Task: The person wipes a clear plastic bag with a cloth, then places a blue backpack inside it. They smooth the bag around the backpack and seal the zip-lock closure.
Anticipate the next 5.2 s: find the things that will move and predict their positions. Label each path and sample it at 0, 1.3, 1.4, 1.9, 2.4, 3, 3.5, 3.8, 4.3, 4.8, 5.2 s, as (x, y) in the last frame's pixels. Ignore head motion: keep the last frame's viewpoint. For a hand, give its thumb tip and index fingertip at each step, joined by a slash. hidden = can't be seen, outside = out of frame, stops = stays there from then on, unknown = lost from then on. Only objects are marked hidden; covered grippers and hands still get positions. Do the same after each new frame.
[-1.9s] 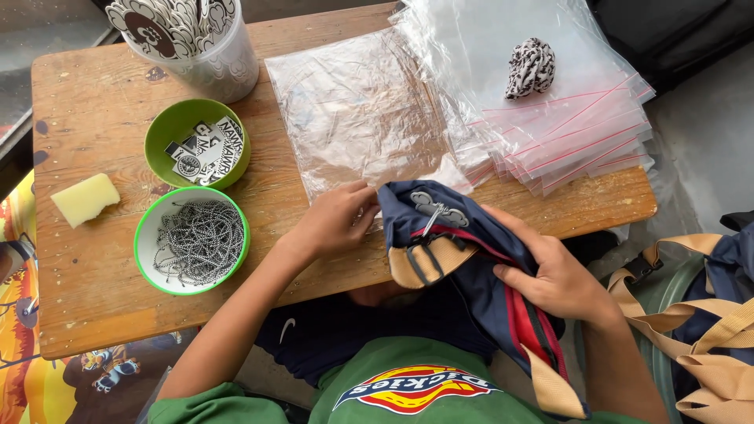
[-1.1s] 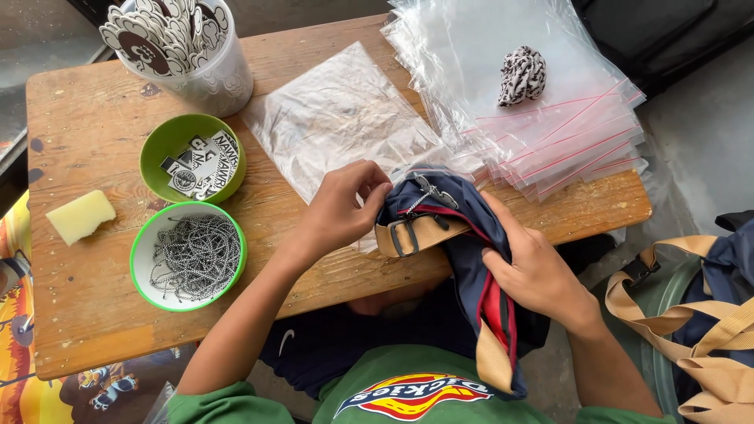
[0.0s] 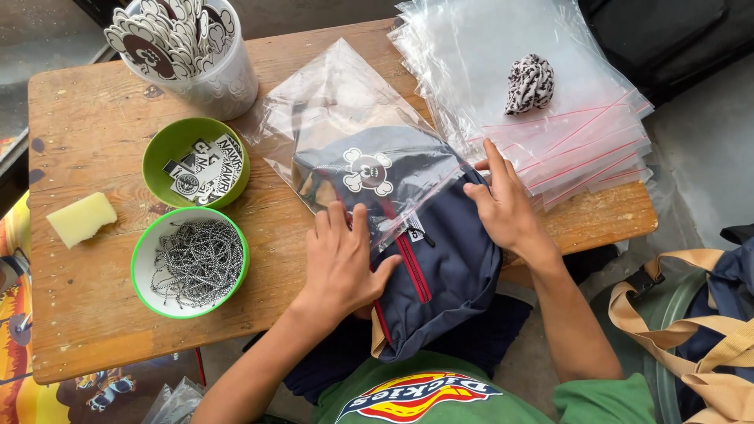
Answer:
navy backpack with red zippers: (403, 230) (380, 178) (378, 177) (365, 173) (367, 161) (364, 153) (359, 137) (361, 130) (368, 124) (365, 118) (363, 119)
clear zip-lock plastic bag: (359, 141) (362, 109) (362, 109) (348, 110) (355, 109) (352, 104) (356, 102) (355, 104) (366, 109) (365, 106) (361, 111)
left hand: (396, 260)/(358, 217) (341, 205)/(326, 152) (339, 204)/(327, 153) (328, 200)/(316, 160) (335, 204)/(326, 152) (333, 198)/(324, 148) (346, 180)/(328, 140) (365, 233)/(332, 149) (352, 230)/(330, 160) (351, 218)/(341, 165) (339, 217)/(338, 178)
right hand: (470, 185)/(486, 141) (446, 158)/(438, 121) (441, 153)/(442, 133) (440, 171)/(426, 126) (444, 147)/(449, 140) (426, 213)/(437, 134) (433, 178)/(442, 151) (416, 206)/(429, 105) (433, 206)/(438, 145) (431, 204)/(436, 142) (436, 196)/(433, 142)

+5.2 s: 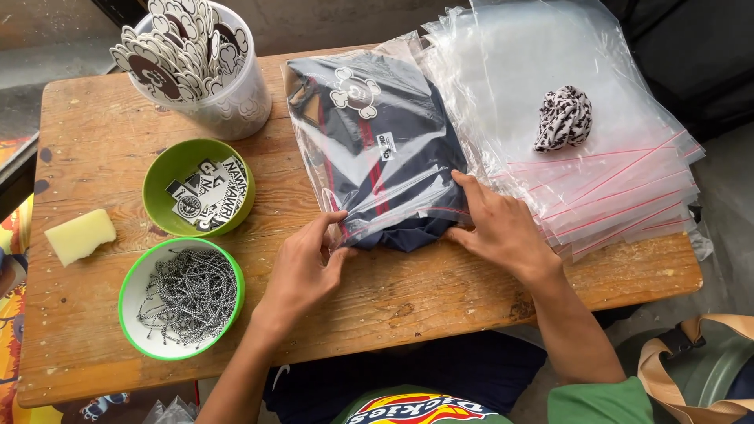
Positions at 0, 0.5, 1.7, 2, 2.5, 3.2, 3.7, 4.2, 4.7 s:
navy backpack with red zippers: (379, 150) (378, 144) (380, 142) (381, 144) (378, 155) (368, 153) (370, 158) (369, 157) (390, 177)
clear zip-lock plastic bag: (377, 141) (376, 139) (380, 142) (381, 144) (378, 155) (370, 153) (370, 158) (371, 157) (390, 180)
left hand: (346, 254)/(347, 212) (336, 250)/(347, 209) (346, 253)/(340, 235) (343, 253)/(344, 228) (365, 278)/(355, 243) (403, 254)/(386, 191) (410, 252)/(381, 183) (404, 255)/(383, 185) (392, 272)/(392, 202)
right hand: (452, 235)/(453, 177) (441, 237)/(442, 177) (437, 226)/(447, 196) (444, 226)/(447, 210) (450, 236)/(457, 222) (400, 219)/(418, 169) (382, 176)/(402, 120) (399, 154)/(423, 111) (447, 132)/(455, 143)

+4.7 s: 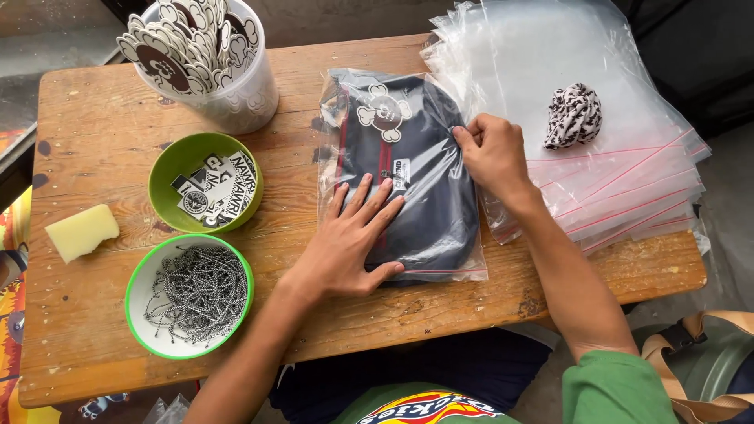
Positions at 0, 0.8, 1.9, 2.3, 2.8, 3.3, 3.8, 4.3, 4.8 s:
navy backpack with red zippers: (401, 174) (400, 171) (398, 157) (404, 159) (402, 157) (398, 180) (393, 171) stops
clear zip-lock plastic bag: (401, 177) (401, 171) (399, 158) (405, 164) (401, 161) (399, 185) (393, 175) (391, 183) (391, 183)
left hand: (403, 270)/(404, 199) (406, 264)/(407, 202) (366, 269)/(358, 220) (361, 277)/(345, 247) (352, 265)/(346, 253) (376, 315)/(364, 284) (407, 281)/(402, 227) (243, 272)/(222, 237) (234, 261)/(195, 221)
right hand: (457, 129)/(464, 141) (456, 142)/(465, 142) (465, 254)/(471, 204) (474, 252)/(475, 227) (456, 248)/(473, 239) (471, 272)/(478, 241) (403, 246)/(423, 190) (274, 222)/(271, 203) (215, 203)/(200, 187)

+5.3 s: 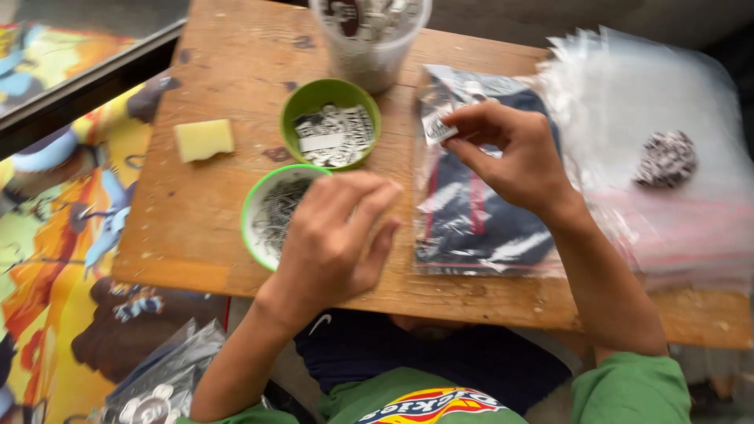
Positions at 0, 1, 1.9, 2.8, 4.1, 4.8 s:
small white sticker with round logo: (438, 127) (480, 192) stops
left hand: (399, 222)/(404, 188) (505, 254)/(498, 244) (471, 265)/(485, 242) stops
right hand: (450, 143)/(446, 120) (476, 247)/(489, 202) (579, 256)/(579, 260) (586, 264)/(586, 268) (575, 264)/(574, 269) (575, 266)/(576, 269)

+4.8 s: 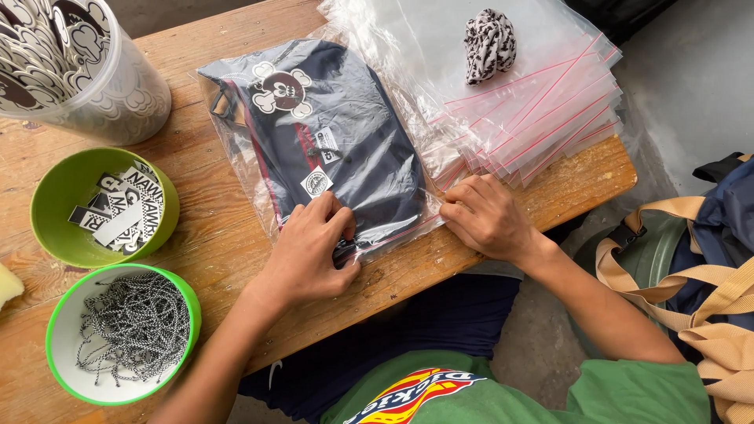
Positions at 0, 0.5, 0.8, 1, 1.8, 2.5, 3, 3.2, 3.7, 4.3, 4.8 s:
right hand: (442, 208)/(444, 211) (434, 211)/(433, 216) (429, 213)/(431, 217) (427, 214)/(429, 217) (433, 211)/(439, 213) (429, 215)/(428, 219) (420, 217)/(423, 220) (426, 218)/(423, 221) (419, 215)/(417, 219) (416, 222)/(413, 225) (409, 222)/(407, 225)

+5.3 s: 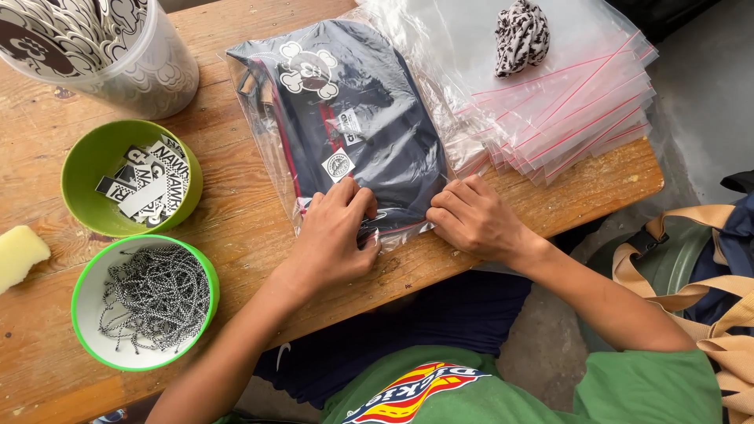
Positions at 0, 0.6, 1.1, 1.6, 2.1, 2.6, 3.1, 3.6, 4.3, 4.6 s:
right hand: (430, 211)/(430, 214) (427, 212)/(428, 214) (425, 208)/(423, 211) (421, 213)/(423, 213) (424, 213)/(420, 213) (418, 212)/(416, 215) (418, 215)/(415, 216) (416, 216)/(414, 219) (407, 222)/(408, 222) (405, 222)/(407, 222)

